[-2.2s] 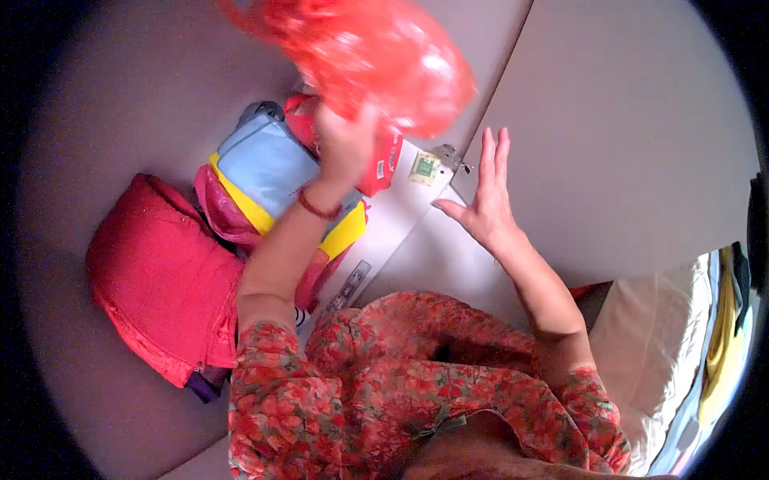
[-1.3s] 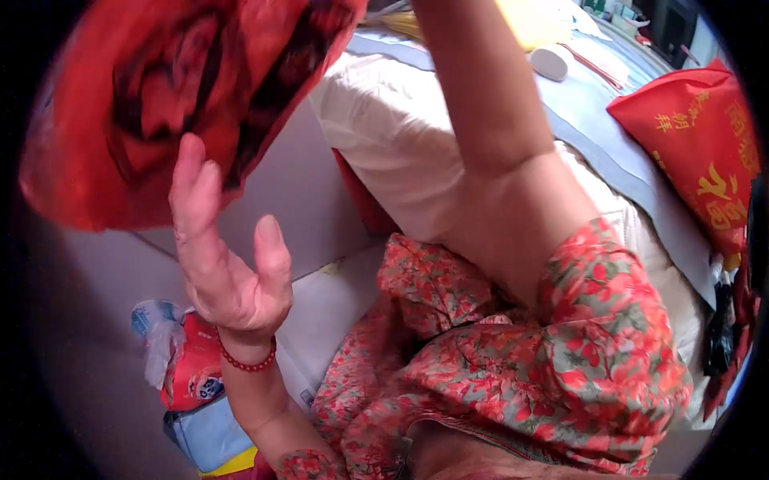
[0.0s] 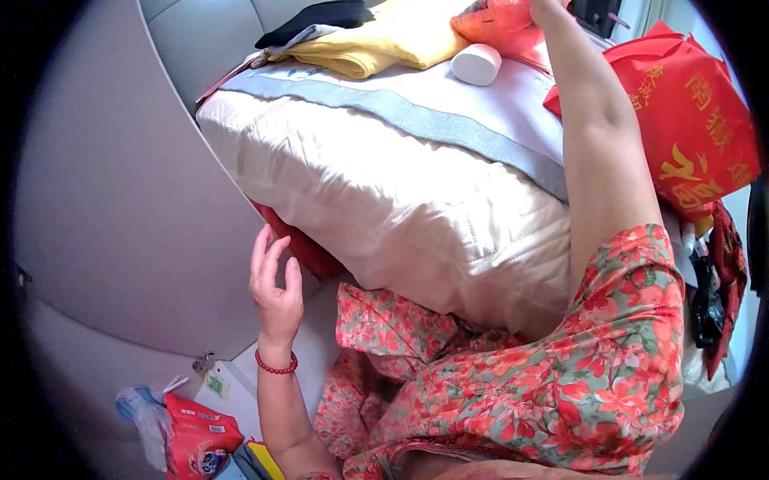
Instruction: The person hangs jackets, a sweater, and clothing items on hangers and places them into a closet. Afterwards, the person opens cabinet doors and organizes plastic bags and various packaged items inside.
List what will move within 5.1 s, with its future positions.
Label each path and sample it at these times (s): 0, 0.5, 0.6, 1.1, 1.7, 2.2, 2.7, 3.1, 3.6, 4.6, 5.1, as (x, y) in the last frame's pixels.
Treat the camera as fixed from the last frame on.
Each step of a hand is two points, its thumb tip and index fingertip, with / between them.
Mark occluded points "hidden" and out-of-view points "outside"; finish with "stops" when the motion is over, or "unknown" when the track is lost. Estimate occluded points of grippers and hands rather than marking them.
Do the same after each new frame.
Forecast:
red plastic bag: (505, 29) (555, 22) (555, 22) hidden hidden hidden hidden hidden hidden hidden hidden
red printed tote bag: (198, 440) (198, 440) (198, 440) (198, 440) (198, 440) (181, 446) (189, 449) (215, 458) (202, 453) (198, 432) (212, 432)
clear plastic bag with printed box: (150, 432) (150, 432) (150, 432) (150, 432) (150, 432) (150, 433) (154, 437) (178, 452) (206, 456) (220, 468) (223, 464)
left hand: (289, 259)/(286, 237) (321, 239)/(319, 216) (332, 234)/(332, 210) (332, 233)/(313, 202) (167, 417)/(152, 415) (172, 440)/(143, 436) (183, 453)/(168, 445) (217, 470)/(198, 464) (257, 472)/(235, 460) outside outside/(231, 478)
right hand: outside (417, 26)/(433, 25) (416, 44)/(433, 37) (386, 38)/(392, 28) (196, 377)/(198, 370) (216, 388)/(220, 381) (225, 400)/(229, 396) (193, 407)/(194, 393) (180, 428)/(190, 419) (232, 453)/(220, 439) (212, 407)/(200, 398)

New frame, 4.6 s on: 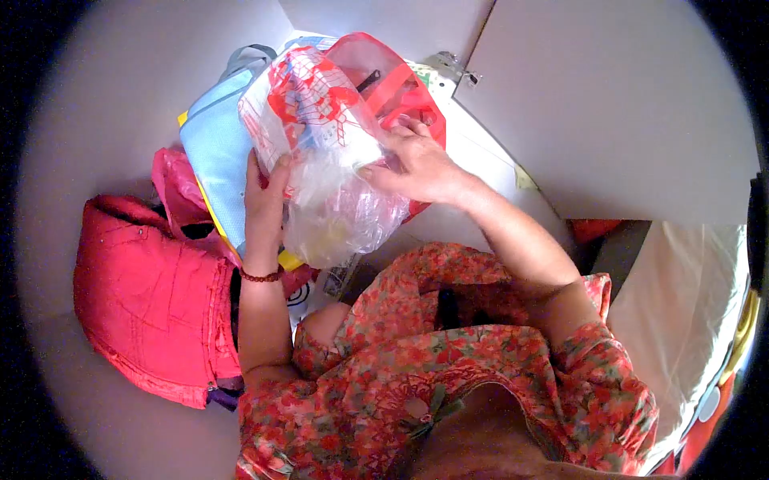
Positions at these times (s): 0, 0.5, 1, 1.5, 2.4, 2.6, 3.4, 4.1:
red printed tote bag: (394, 102) (401, 120) (409, 124) (410, 126) (440, 159) (441, 158) (498, 237) (382, 192)
clear plastic bag with printed box: (324, 146) (330, 144) (333, 141) (331, 143) (364, 177) (365, 175) (470, 213) (468, 223)
left hand: (286, 152)/(274, 138) (294, 158)/(297, 155) (292, 160)/(298, 183) (290, 161)/(291, 182) (327, 188)/(335, 192) (327, 183)/(337, 192) (447, 202)/(439, 194) (435, 184)/(436, 174)
right hand: (373, 168)/(381, 135) (427, 112)/(433, 89) (440, 95)/(450, 95) (449, 84)/(445, 81) (512, 146)/(500, 156) (513, 133)/(507, 152) (508, 261)/(509, 254) (483, 260)/(475, 190)

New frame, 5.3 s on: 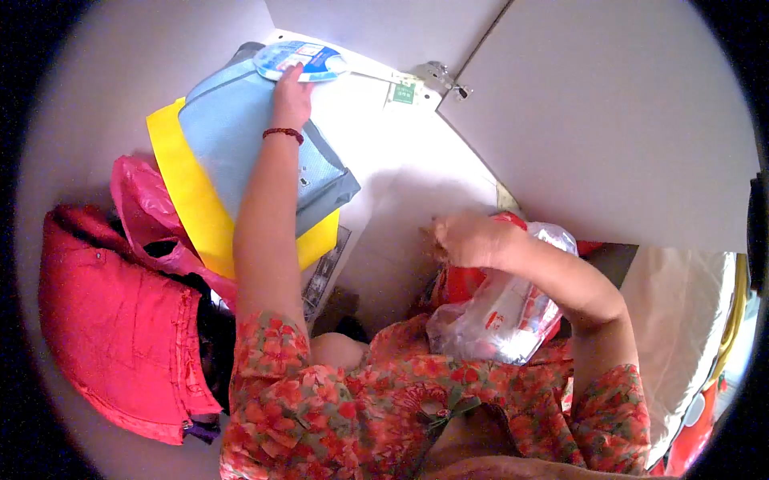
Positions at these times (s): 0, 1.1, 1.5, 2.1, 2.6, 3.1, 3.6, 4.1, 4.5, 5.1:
round blue and white hand fan: (300, 61) (344, 85) (413, 154) (356, 153) (343, 91) (345, 92) (358, 62) (342, 146) (408, 187) (437, 190)
light blue tote bag: (252, 138) (252, 138) (252, 138) (252, 138) (252, 138) (252, 138) (252, 138) (252, 138) (252, 138) (268, 157)
left hand: (310, 79)/(304, 62) (284, 144)/(271, 118) (275, 178)/(266, 159) (276, 175)/(268, 156) (278, 176)/(269, 156) (280, 174)/(270, 155) (279, 175)/(269, 156) (277, 176)/(268, 156) (276, 172)/(266, 155) (231, 165)/(205, 153)
right hand: (436, 250)/(430, 233) (388, 137)/(374, 106) (453, 95)/(439, 99) (434, 122)/(409, 124) (407, 99)/(384, 93) (415, 105)/(397, 91) (438, 93)/(409, 79) (435, 141)/(430, 148) (488, 174)/(475, 172) (490, 194)/(479, 183)

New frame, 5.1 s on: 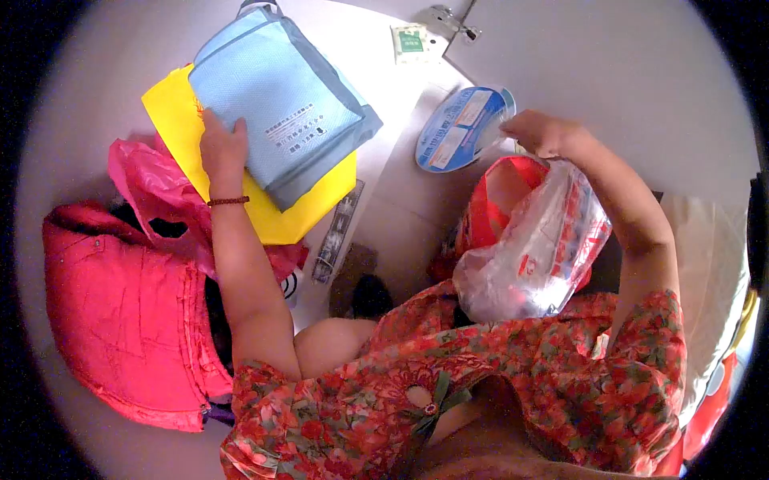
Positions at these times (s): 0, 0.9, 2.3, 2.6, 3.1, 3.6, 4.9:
round blue and white hand fan: (464, 128) (444, 128) (388, 196) stops
light blue tote bag: (280, 102) (273, 110) (333, 61) (318, 68) (263, 109) (429, 23) hidden
yellow tote bag: (246, 186) (246, 186) (255, 146) (253, 141) (275, 125) (332, 55) hidden
left hand: (239, 117)/(210, 108) (237, 121)/(236, 112) (192, 143)/(174, 147) (192, 122)/(200, 115) (231, 62)/(242, 54) (310, 87)/(297, 75) unknown
right hand: (518, 135)/(505, 124) (503, 145)/(492, 137) (389, 67)/(389, 63) (371, 93)/(372, 84) (365, 214)/(331, 121) (410, 65)/(415, 51) unknown

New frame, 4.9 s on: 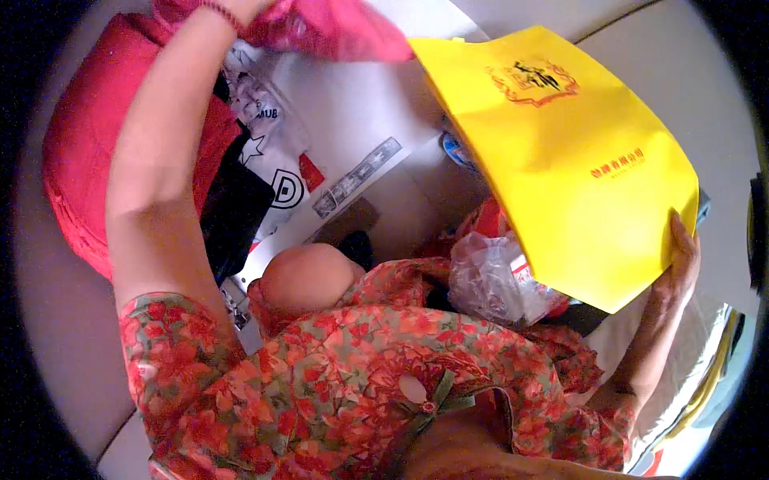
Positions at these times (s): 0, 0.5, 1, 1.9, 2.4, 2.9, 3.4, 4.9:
light blue tote bag: hidden hidden (719, 284) (581, 196) stops
yellow tote bag: hidden hidden (600, 197) (538, 148) stops
pink plastic bag: hidden hidden (351, 15) (399, 12) (473, 30) (528, 52) (514, 70) (502, 56)

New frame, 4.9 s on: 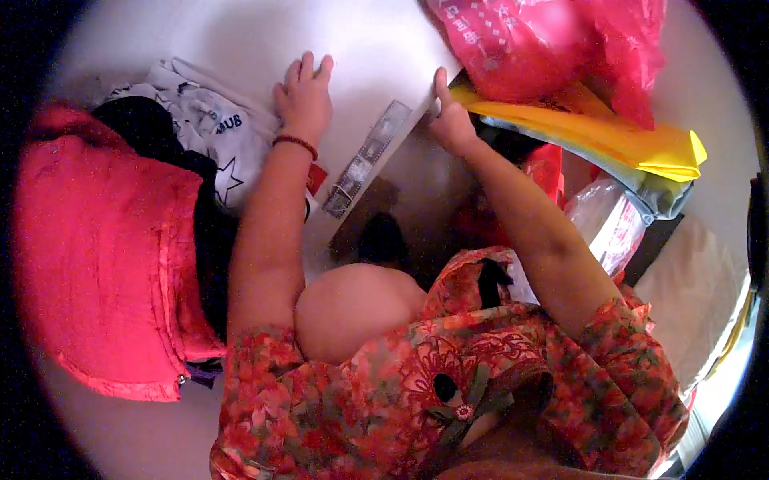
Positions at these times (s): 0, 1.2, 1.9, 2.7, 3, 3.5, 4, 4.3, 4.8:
left hand: (315, 85)/(328, 57) (327, 103)/(328, 76) (265, 80)/(246, 69) (314, 63)/(303, 50) (267, 61)/(266, 59) (271, 77)/(264, 65) (290, 91)/(287, 73) (297, 89)/(293, 69) (304, 98)/(302, 84)
right hand: (439, 114)/(443, 67) (394, 111)/(373, 81) (396, 101)/(375, 66) (401, 98)/(389, 73) (397, 94)/(397, 88) (406, 96)/(394, 78) (402, 100)/(380, 71) (399, 101)/(375, 70) (402, 101)/(378, 76)

